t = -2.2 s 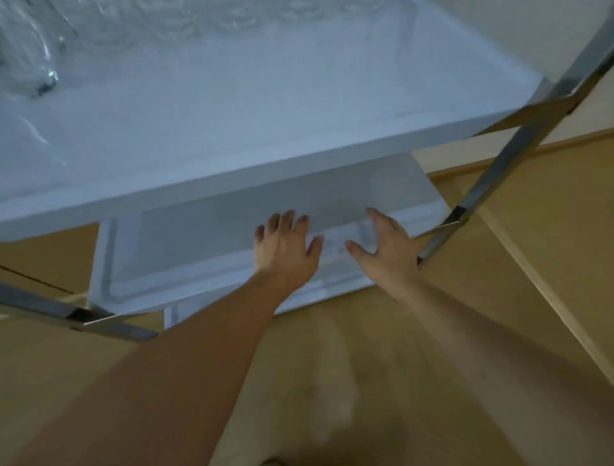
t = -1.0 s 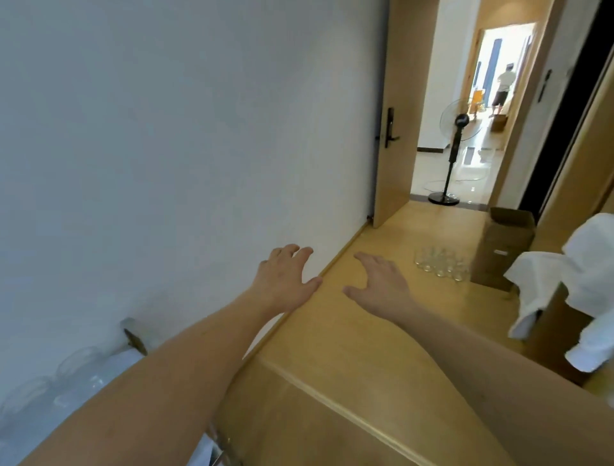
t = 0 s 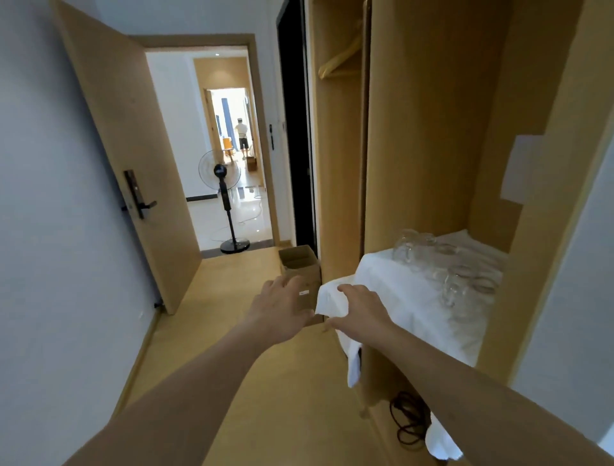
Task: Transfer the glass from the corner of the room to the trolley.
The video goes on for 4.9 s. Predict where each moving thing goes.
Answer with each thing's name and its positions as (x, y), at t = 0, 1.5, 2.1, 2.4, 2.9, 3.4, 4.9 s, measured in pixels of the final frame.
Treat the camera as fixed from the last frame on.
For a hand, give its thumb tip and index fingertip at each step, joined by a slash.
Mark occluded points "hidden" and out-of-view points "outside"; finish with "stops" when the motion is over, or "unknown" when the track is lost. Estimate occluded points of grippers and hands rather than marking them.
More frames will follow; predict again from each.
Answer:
clear glass mug with handle: (407, 248) (407, 248) (404, 248) (404, 236) (401, 176) (389, 200) hidden
tall clear glass tumbler: hidden (419, 244) (419, 245) (429, 220) (425, 152) (385, 177) hidden
left hand: (313, 308)/(303, 278) (406, 230)/(410, 222) (408, 246)/(416, 243) (410, 236)/(418, 229) (397, 170)/(409, 170) (383, 174)/(422, 195) unknown
right hand: (322, 317)/(336, 284) (408, 246)/(423, 230) (415, 249)/(421, 240) (420, 228)/(430, 219) (411, 162)/(446, 150) (377, 191)/(387, 174) unknown

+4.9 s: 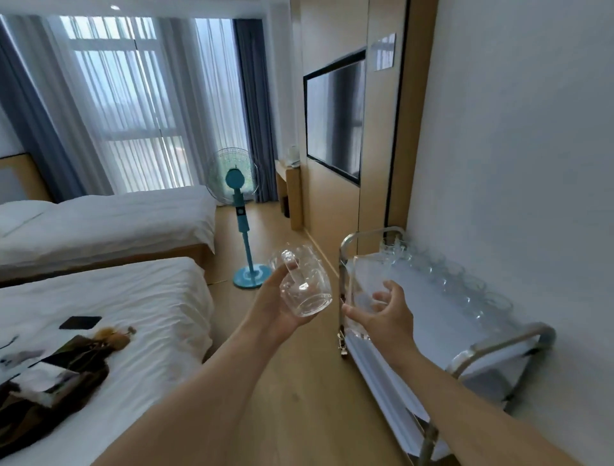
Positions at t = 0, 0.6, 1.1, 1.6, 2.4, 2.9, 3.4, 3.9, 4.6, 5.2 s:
clear glass mug with handle: (303, 281) (335, 272) (364, 252) (393, 264) (401, 270) (398, 272) (402, 269) (406, 270) (407, 265) (407, 265)
tall clear glass tumbler: (368, 293) (383, 288) (407, 257) (423, 260) (422, 260) (419, 259) (417, 257) (413, 255) (391, 257) (358, 307)
left hand: (301, 265)/(314, 268) (334, 253)/(345, 261) (378, 233)/(358, 234) (396, 258)/(392, 239) (392, 262)/(403, 248) (388, 263)/(398, 251) (392, 261)/(398, 247) (397, 261)/(402, 247) (383, 255)/(388, 244) (350, 307)/(358, 301)
right hand: (343, 305)/(381, 280) (363, 291)/(398, 275) (390, 258)/(417, 251) (407, 259)/(435, 259) (408, 258)/(435, 264) (408, 256)/(435, 263) (405, 255)/(432, 260) (399, 255)/(425, 259) (377, 256)/(402, 260) (347, 305)/(371, 310)

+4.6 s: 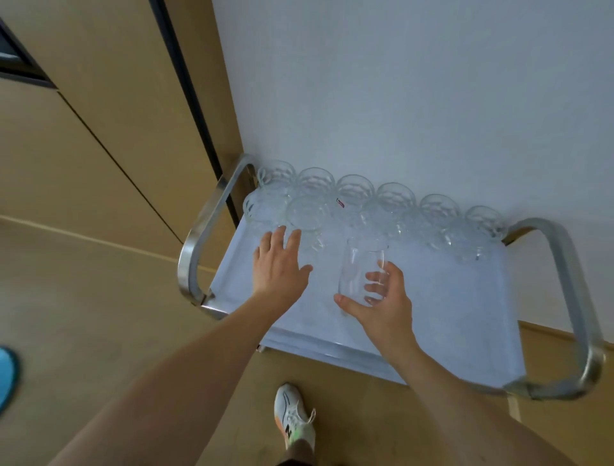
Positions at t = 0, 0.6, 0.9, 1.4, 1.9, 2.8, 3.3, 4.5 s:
tall clear glass tumbler: (362, 277) (372, 407) (357, 378) (360, 338) (368, 322) (436, 283) (437, 278) hidden
left hand: (311, 261)/(294, 226) (330, 395)/(321, 363) (330, 375)/(325, 350) (336, 332)/(333, 313) (337, 330)/(335, 317) (396, 333)/(392, 318) (396, 334)/(392, 318) (524, 452)/(523, 422)
right hand: (335, 296)/(375, 261) (350, 423)/(384, 384) (337, 391)/(367, 362) (341, 346)/(372, 327) (347, 334)/(378, 317) (421, 284)/(447, 281) (420, 285)/(445, 278) outside

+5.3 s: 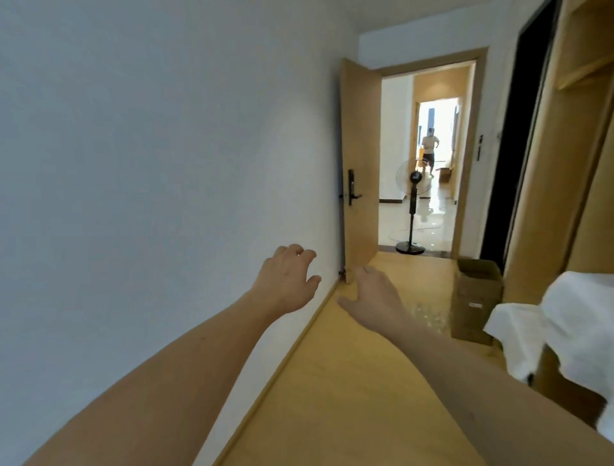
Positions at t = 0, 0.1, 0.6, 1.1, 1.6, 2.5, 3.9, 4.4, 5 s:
tall clear glass tumbler: hidden hidden hidden outside outside outside (569, 122) (518, 198) outside
clear glass mug with handle: hidden hidden hidden outside outside outside (541, 146) (362, 256) outside
left hand: (318, 272)/(311, 250) (345, 264)/(341, 246) (443, 247)/(445, 234) (532, 246)/(539, 233) outside outside (544, 147)/(597, 114) (443, 229)/(580, 181) outside
right hand: (336, 295)/(347, 265) (364, 288)/(375, 262) (451, 264)/(471, 249) (545, 265)/(577, 254) outside outside (492, 148)/(486, 145) (359, 215)/(374, 240) (213, 434)/outside

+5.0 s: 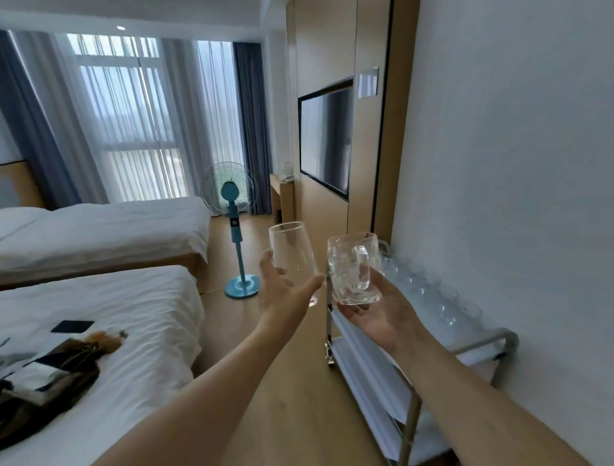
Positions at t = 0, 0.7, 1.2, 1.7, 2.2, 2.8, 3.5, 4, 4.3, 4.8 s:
tall clear glass tumbler: (295, 261) (300, 250) (327, 248) (348, 253) (363, 263) (368, 266) (358, 266) (338, 279) (329, 306) (350, 334)
clear glass mug with handle: (354, 268) (344, 253) (355, 261) (365, 270) (389, 281) (394, 284) stops
left hand: (323, 274)/(275, 245) (315, 255)/(289, 237) (338, 252)/(323, 240) (352, 252)/(345, 246) (366, 266)/(360, 257) (371, 272)/(366, 261) (357, 273)/(356, 263) (334, 286)/(339, 274) (324, 315)/(331, 299) (347, 346)/(351, 330)
right hand: (358, 268)/(348, 272) (341, 249)/(340, 251) (353, 255)/(350, 255) (354, 262)/(363, 267) (373, 277)/(392, 279) (382, 283)/(402, 281) (378, 297)/(388, 298) (339, 307)/(355, 309) (331, 332)/(349, 333) (349, 354)/(367, 358)

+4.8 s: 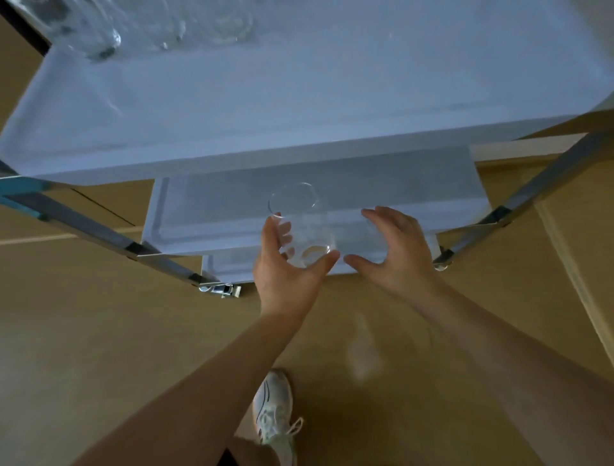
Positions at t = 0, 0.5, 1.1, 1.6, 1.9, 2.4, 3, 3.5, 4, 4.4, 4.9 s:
tall clear glass tumbler: (302, 226) (315, 193) (278, 173) (191, 149) (167, 139) (168, 147) hidden hidden hidden hidden hidden
left hand: (339, 251)/(288, 216) (340, 214)/(293, 176) (229, 206)/(214, 195) (212, 208)/(200, 197) (210, 207)/(200, 199) (205, 208)/(198, 199) (176, 290)/(162, 257) unknown
right hand: (344, 256)/(363, 214) (347, 210)/(359, 182) (275, 200)/(291, 159) (188, 173)/(206, 138) (164, 165)/(186, 133) (185, 176)/(204, 142) (211, 270)/(244, 222) unknown

